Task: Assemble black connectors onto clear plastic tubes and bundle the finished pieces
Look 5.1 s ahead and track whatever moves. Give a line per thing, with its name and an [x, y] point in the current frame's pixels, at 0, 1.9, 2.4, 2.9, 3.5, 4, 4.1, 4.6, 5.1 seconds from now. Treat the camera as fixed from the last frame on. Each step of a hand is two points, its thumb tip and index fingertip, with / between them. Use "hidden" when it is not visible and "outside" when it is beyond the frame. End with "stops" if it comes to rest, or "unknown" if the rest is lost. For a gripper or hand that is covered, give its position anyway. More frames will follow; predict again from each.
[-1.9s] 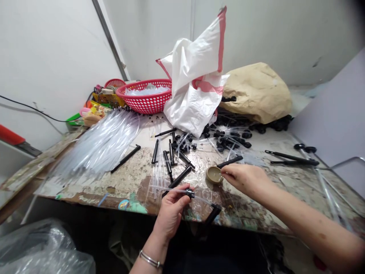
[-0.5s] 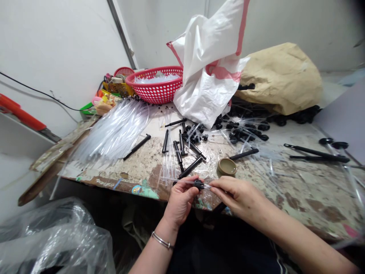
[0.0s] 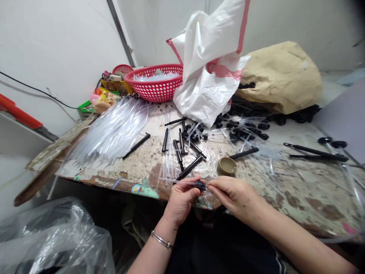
black connector assembly with stake and short tubes: [200, 186] outside hidden hidden hidden hidden hidden hidden [357, 144]
long clear plastic tube: [218, 190] outside hidden hidden hidden hidden hidden hidden outside
long clear plastic tube: hidden hidden hidden hidden [165, 155] [164, 156] [165, 154] outside hidden
right hand: [212, 187]/[208, 194] [356, 144]/[351, 148] [303, 141]/[299, 133] [158, 151]/[156, 152] [156, 146]/[149, 145] [170, 168]/[166, 168] [168, 159]/[166, 159] outside unknown

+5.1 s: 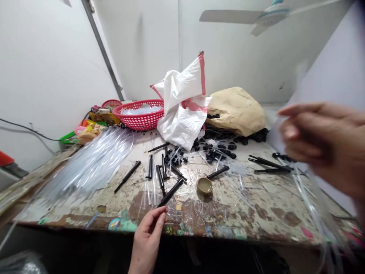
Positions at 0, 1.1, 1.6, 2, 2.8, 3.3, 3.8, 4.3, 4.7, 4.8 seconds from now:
long clear plastic tube: hidden [251, 176] [215, 212] [206, 209] [202, 204] [205, 204] [202, 198] [198, 204] [219, 191] [218, 189]
round black connector: hidden [235, 150] [188, 197] [186, 204] [185, 206] [183, 204] [178, 200] [173, 199] [178, 204] [182, 205]
left hand: [165, 216]/[165, 209] [182, 198]/[182, 194] [185, 208]/[181, 191] [186, 213]/[186, 197] [186, 211]/[186, 199] [184, 208]/[182, 193] [178, 204]/[178, 191] [172, 199]/[173, 192] [180, 206]/[180, 195] [185, 210]/[183, 197]

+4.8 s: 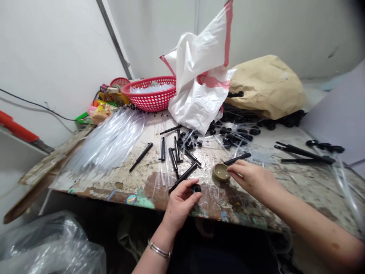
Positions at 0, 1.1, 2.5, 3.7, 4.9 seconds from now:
long clear plastic tube: [235, 175] [213, 189] [212, 195] [205, 206] hidden
round black connector: [196, 189] [190, 184] [194, 187] [186, 184] hidden
left hand: [200, 194]/[197, 181] [189, 185]/[190, 176] [193, 189]/[194, 180] [183, 182]/[187, 176] unknown
right hand: [230, 172]/[227, 173] [208, 188]/[203, 187] [202, 191]/[197, 198] [255, 168]/[254, 181] [262, 129]/[255, 128]

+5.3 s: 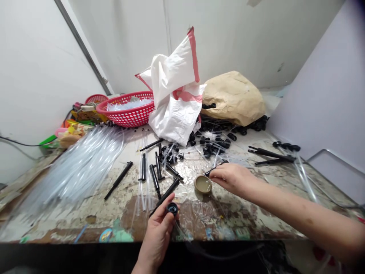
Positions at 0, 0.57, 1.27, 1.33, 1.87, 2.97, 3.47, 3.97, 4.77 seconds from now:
long clear plastic tube: [191, 237] [196, 257] [200, 260] [200, 263] hidden [203, 222] [217, 232] stops
round black connector: [172, 209] [178, 216] [179, 217] [179, 218] [178, 218] [173, 213] [178, 217] stops
short clear plastic tube: [210, 177] [200, 190] [184, 212] [183, 212] [178, 213] [161, 209] [150, 215] stops
black stake with short clear tube: [216, 168] [216, 168] [216, 168] [216, 168] [216, 168] [216, 168] [216, 168] [213, 170] [254, 182]
left hand: [172, 212]/[172, 197] [180, 224]/[178, 205] [181, 227]/[179, 207] [181, 227]/[179, 207] [180, 225]/[179, 208] [173, 211]/[173, 206] [178, 220]/[176, 207] stops

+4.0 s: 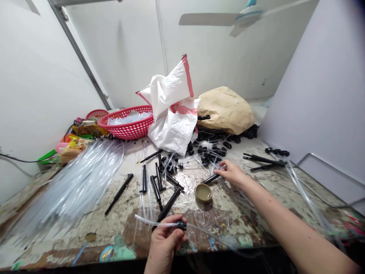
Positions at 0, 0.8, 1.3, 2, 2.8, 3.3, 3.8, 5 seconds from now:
long clear plastic tube: [220, 240] [221, 241] [222, 240] [215, 235] [211, 238] [212, 238] [211, 239] [218, 235]
round black connector: [181, 225] [181, 223] [182, 222] [185, 217] [185, 218] [185, 218] stops
short clear plastic tube: [155, 223] [154, 223] [155, 223] [159, 226] [160, 228] [160, 227] [160, 227] [163, 221]
black stake with short clear tube: [212, 178] [250, 187] [227, 192] [223, 228] [219, 225] [217, 224] [217, 225] [215, 229]
left hand: [184, 228]/[180, 217] [182, 227]/[180, 214] [181, 226]/[180, 214] [186, 219]/[183, 210] stops
right hand: [215, 170]/[220, 167] [224, 163]/[226, 167] [213, 187]/[213, 188] [207, 214]/[206, 214] [206, 214]/[206, 213] [205, 215]/[204, 214] [204, 215]/[203, 216] [203, 225]/[198, 214]

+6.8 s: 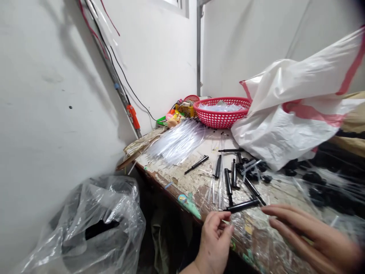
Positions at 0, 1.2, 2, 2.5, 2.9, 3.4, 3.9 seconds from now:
long clear plastic tube: [212, 183] [212, 183] [211, 178] [211, 170] [235, 129] hidden outside
left hand: [232, 228]/[233, 217] [195, 200]/[198, 198] [204, 188]/[203, 185] [202, 187]/[198, 179] [201, 187]/[193, 174] [205, 188]/[199, 179] [265, 215]/[271, 209]

